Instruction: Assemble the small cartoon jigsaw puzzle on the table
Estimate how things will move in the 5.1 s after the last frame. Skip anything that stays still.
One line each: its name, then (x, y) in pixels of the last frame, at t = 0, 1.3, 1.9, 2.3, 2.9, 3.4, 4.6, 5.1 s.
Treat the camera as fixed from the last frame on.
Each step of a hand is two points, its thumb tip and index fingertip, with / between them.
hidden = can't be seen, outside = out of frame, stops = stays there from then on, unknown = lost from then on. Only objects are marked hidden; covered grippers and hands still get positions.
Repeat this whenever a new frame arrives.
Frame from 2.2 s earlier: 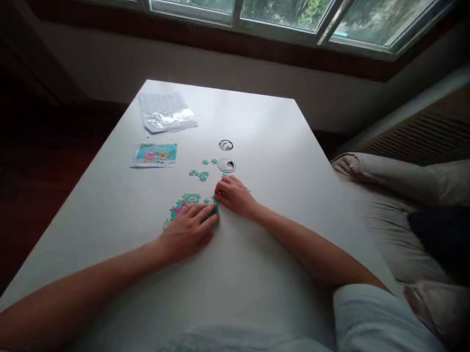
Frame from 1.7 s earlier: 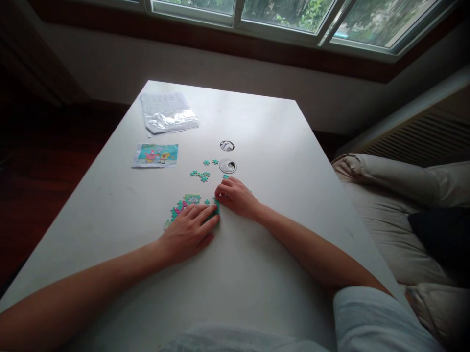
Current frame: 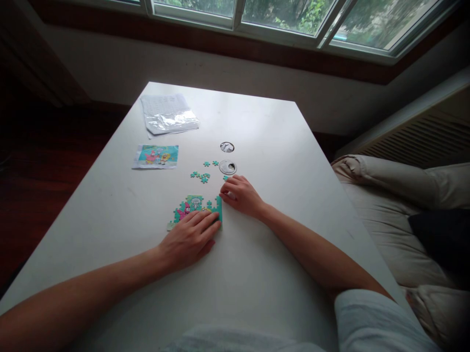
small teal puzzle piece: (220, 195) (236, 182) hidden hidden hidden hidden (237, 186) (237, 186)
small teal puzzle piece: hidden (230, 185) (229, 186) (223, 191) (216, 200) (215, 200) (243, 177) (243, 177)
right hand: (221, 194)/(225, 197) (240, 182)/(237, 180) (233, 186)/(230, 185) (228, 193)/(229, 193) (218, 200)/(219, 202) (217, 200)/(219, 202) (246, 177)/(244, 176) (238, 188)/(238, 185)

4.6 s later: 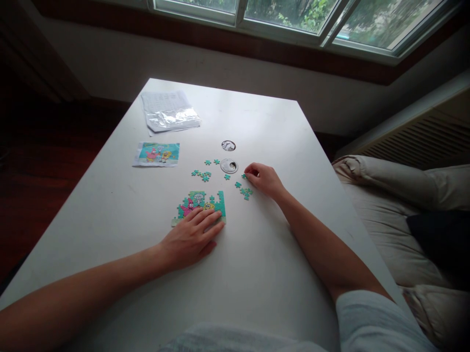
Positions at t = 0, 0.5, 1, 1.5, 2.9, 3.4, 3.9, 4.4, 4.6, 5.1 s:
small teal puzzle piece: (205, 179) (205, 179) (205, 179) (205, 179) (205, 179) (205, 179) (205, 179) (209, 181) (211, 182) (210, 189)
left hand: (214, 241)/(224, 226) (214, 241)/(225, 227) (214, 241)/(224, 226) (214, 241)/(224, 227) (212, 233)/(222, 219) (213, 234)/(223, 219) (213, 232)/(222, 217) (211, 232)/(221, 218) stops
right hand: (248, 175)/(246, 175) (240, 187)/(239, 184) (238, 191)/(235, 188) (248, 184)/(250, 184) (217, 163)/(213, 159) (209, 165)/(207, 162) (209, 180)/(206, 177) (211, 183)/(210, 180) (213, 182)/(213, 181) (212, 189)/(214, 189)

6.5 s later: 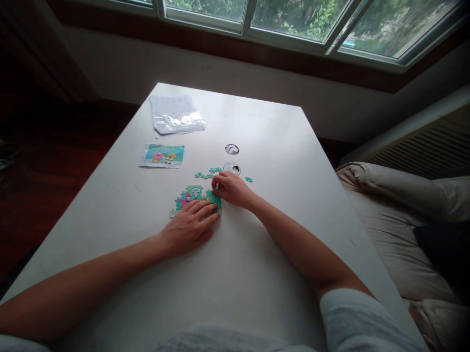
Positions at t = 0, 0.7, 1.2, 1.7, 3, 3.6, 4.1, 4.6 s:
partly assembled cartoon jigsaw puzzle: (197, 203) (197, 203) (197, 205) (197, 207) (201, 211) (204, 212) (204, 212) (196, 212)
small teal puzzle piece: (231, 179) (231, 179) (231, 179) (231, 179) (233, 181) (230, 192) (227, 193) hidden
small teal puzzle piece: (214, 192) (214, 191) (214, 191) (214, 192) (220, 195) (224, 197) (224, 197) hidden
left hand: (211, 229)/(220, 218) (208, 222)/(217, 213) (207, 220)/(216, 210) (208, 222)/(214, 211) (211, 224)/(219, 214) (212, 228)/(221, 216) (212, 228)/(222, 215) (207, 222)/(212, 217)
right hand: (214, 191)/(214, 190) (211, 195)/(214, 190) (212, 191)/(214, 190) (240, 174)/(238, 175) (236, 183)/(234, 181) (236, 190)/(234, 190) (231, 193)/(229, 193) (200, 184)/(200, 181)

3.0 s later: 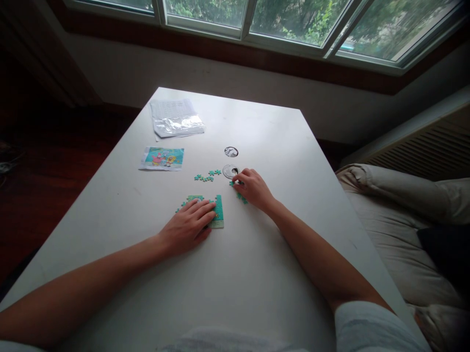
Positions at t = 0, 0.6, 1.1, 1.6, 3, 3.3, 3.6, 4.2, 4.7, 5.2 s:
small teal puzzle piece: (232, 184) (229, 194) (225, 196) hidden hidden hidden hidden hidden hidden hidden
small teal puzzle piece: hidden hidden hidden (200, 183) (208, 186) (205, 184) (208, 186) (206, 189) (208, 196) (208, 196)
right hand: (235, 185)/(233, 183) (234, 193)/(233, 192) (229, 196)/(227, 196) (199, 187)/(199, 184) (209, 187)/(206, 183) (207, 186)/(204, 183) (210, 187)/(212, 184) (207, 188)/(206, 185) (210, 195)/(209, 195) (208, 195)/(208, 195)

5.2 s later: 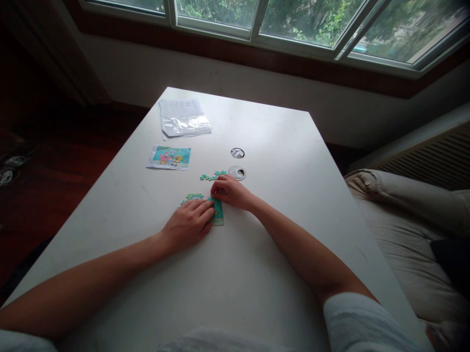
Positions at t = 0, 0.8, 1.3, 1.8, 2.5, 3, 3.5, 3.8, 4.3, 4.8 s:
small teal puzzle piece: (214, 197) (215, 195) (215, 195) (214, 195) (215, 195) (236, 185) (234, 187) (234, 187) (234, 187) hidden
small teal puzzle piece: hidden hidden hidden hidden hidden (249, 204) (249, 204) (250, 205) (242, 210) (224, 201)
right hand: (214, 195)/(214, 195) (216, 195)/(215, 194) (216, 197)/(214, 195) (215, 194)/(215, 194) (217, 194)/(215, 195) (237, 182)/(237, 183) (245, 182)/(243, 184) (252, 208)/(254, 206) (248, 212)/(245, 211) (229, 200)/(225, 199)

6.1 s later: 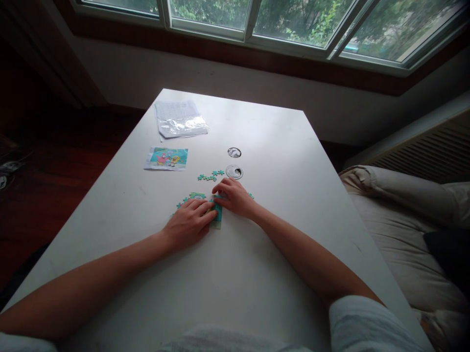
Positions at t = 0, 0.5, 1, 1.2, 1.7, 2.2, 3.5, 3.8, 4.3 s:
left hand: (208, 221)/(217, 215) (209, 221)/(218, 216) (211, 223)/(220, 216) (212, 223)/(220, 216) (214, 223)/(222, 217) (215, 224)/(223, 214) (218, 224)/(226, 212) (218, 227)/(227, 217) (218, 236)/(226, 225)
right hand: (215, 199)/(214, 195) (216, 200)/(217, 195) (215, 201)/(220, 196) (215, 198)/(220, 196) (217, 199)/(221, 196) (232, 187)/(233, 191) (246, 194)/(244, 193) (244, 196)/(244, 195) (259, 183)/(255, 184)

